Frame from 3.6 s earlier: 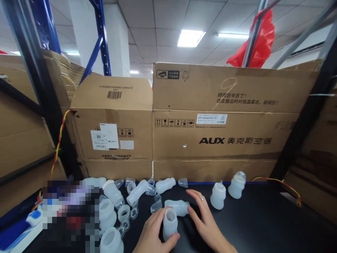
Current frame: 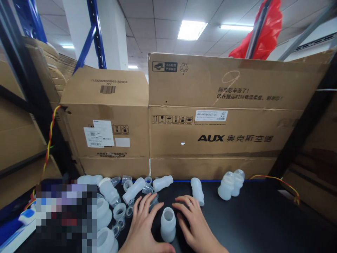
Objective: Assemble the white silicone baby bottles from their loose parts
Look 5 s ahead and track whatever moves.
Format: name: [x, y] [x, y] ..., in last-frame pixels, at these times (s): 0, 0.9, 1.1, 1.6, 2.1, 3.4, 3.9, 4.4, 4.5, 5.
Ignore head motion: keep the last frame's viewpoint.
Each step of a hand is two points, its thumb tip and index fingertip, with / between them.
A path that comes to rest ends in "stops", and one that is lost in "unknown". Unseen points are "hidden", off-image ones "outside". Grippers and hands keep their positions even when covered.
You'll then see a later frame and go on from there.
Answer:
white silicone bottle body: [168, 225] [173, 212] [183, 198] [189, 193] stops
clear silicone nipple: hidden hidden hidden hidden [168, 226] [177, 210] [176, 215] [175, 219] [175, 220] [175, 222]
translucent collar ring: [120, 211] [120, 211] [120, 211] [120, 211] [120, 211] hidden [153, 198] stops
clear plastic bottle cap: [153, 202] [157, 213] [161, 198] stops
left hand: [168, 252]/[164, 207] [162, 230]/[158, 207] [163, 226]/[159, 200] [160, 218]/[157, 194] [166, 227]/[172, 222] [152, 217]/[155, 207] [151, 210]/[154, 201] [154, 210]/[152, 204] [154, 208]/[150, 208] [147, 203]/[147, 195]
right hand: [182, 217]/[173, 207] [175, 225]/[174, 201] [184, 208]/[186, 189] [192, 201]/[203, 184] [172, 231]/[168, 215] [178, 212]/[177, 209] unknown

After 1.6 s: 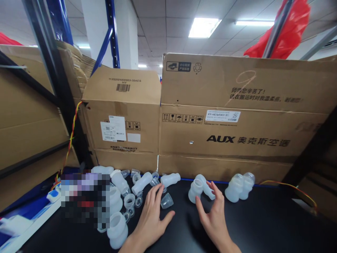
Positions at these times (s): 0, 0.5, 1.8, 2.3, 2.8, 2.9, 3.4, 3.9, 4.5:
clear silicone nipple: hidden [175, 218] [183, 205] [182, 209] [181, 213] [181, 214] [181, 216] [177, 219] [177, 216]
translucent collar ring: [130, 201] [130, 201] hidden [160, 191] [158, 192] [159, 193] [158, 192] [170, 207] [176, 217]
left hand: [167, 210]/[165, 188] [173, 218]/[178, 215] [159, 208]/[162, 200] [157, 203]/[160, 194] [161, 202]/[159, 197] [161, 200]/[157, 200] [154, 196]/[154, 188] [165, 217]/[169, 208] [177, 229]/[177, 205]
right hand: [199, 197]/[211, 183] [179, 222]/[175, 208] [185, 206]/[183, 203] unknown

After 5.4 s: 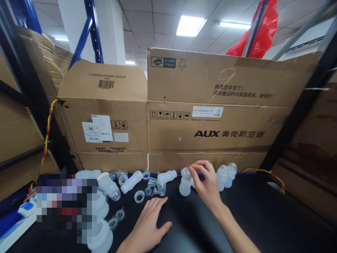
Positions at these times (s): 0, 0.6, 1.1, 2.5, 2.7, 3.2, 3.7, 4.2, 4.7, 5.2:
white silicone bottle body: [185, 185] [172, 210] [162, 203] [208, 178] [210, 190] [211, 184] stops
clear silicone nipple: [187, 171] [175, 198] [174, 186] [217, 174] [212, 175] stops
translucent collar ring: [186, 174] [174, 200] [170, 191] [215, 175] [211, 180] stops
clear plastic bottle cap: [162, 188] [162, 188] [162, 188] [162, 188] [162, 188] [162, 188] [183, 215] [172, 206] [174, 204] [171, 213]
clear silicone nipple: hidden hidden hidden hidden hidden hidden [159, 209] [161, 211] [160, 205] [166, 206]
left hand: [167, 225]/[169, 200] [167, 224]/[166, 199] [157, 202]/[162, 197] [157, 206]/[164, 194] [156, 210]/[166, 195] [155, 209]/[161, 198] [162, 211]/[160, 213] [159, 215]/[162, 218] [160, 209]/[160, 210] [161, 220]/[168, 209]
right hand: [190, 171]/[189, 172] [175, 200]/[172, 190] [180, 202]/[173, 194] [211, 176]/[216, 169] [208, 177]/[215, 171] [209, 179]/[215, 170] [180, 199]/[175, 198] [172, 214]/[169, 207] [173, 208]/[172, 199] [172, 210]/[168, 208]

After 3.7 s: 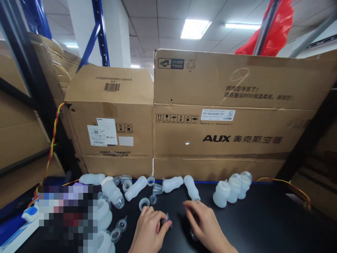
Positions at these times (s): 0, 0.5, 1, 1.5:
clear plastic bottle cap: [194, 233] [181, 219] [182, 216] [179, 226]
clear silicone nipple: [166, 220] [167, 222] [166, 215] [173, 218]
left hand: [169, 222]/[166, 224] [166, 227]/[169, 230] [167, 220]/[167, 221] [168, 233]/[175, 221]
right hand: [188, 210]/[183, 208] [180, 227]/[176, 218] [180, 220]/[180, 209] [180, 223]/[176, 220]

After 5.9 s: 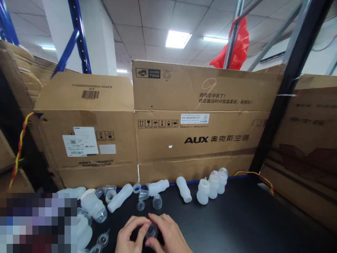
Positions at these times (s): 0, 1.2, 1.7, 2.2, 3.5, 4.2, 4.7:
white silicone bottle body: [203, 193] [203, 193] [204, 190] [201, 190] [175, 196] stops
white silicone bottle body: [184, 189] [184, 189] [184, 189] [184, 189] [180, 194] [159, 235] [160, 240]
clear plastic bottle cap: hidden [168, 194] [204, 175] [203, 178] [188, 205] stops
clear silicone nipple: [151, 230] hidden hidden [146, 219] [147, 223] [149, 223] [152, 217]
translucent collar ring: [151, 232] hidden hidden [146, 220] [147, 226] [152, 225] [155, 225]
right hand: [146, 248]/[147, 217] [164, 207]/[161, 196] [201, 187]/[201, 179] [200, 190]/[199, 182] [187, 200]/[188, 191] [155, 252]/[162, 205] [157, 251]/[167, 203]

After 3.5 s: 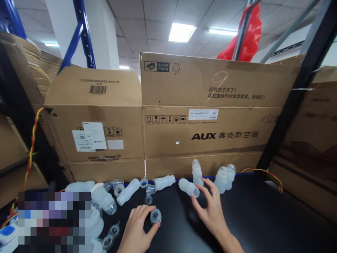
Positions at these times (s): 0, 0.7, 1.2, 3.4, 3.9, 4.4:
white silicone bottle body: [189, 188] [171, 226] [173, 230] hidden hidden [170, 227]
clear silicone nipple: [156, 215] [158, 214] [162, 209] hidden hidden [159, 218]
translucent collar ring: [156, 217] [161, 217] [164, 217] hidden hidden [164, 223]
left hand: [156, 221]/[157, 210] [163, 225]/[161, 210] [166, 226]/[167, 217] unknown
right hand: [194, 194]/[195, 186] [165, 241]/[170, 198] [169, 241]/[175, 197] unknown

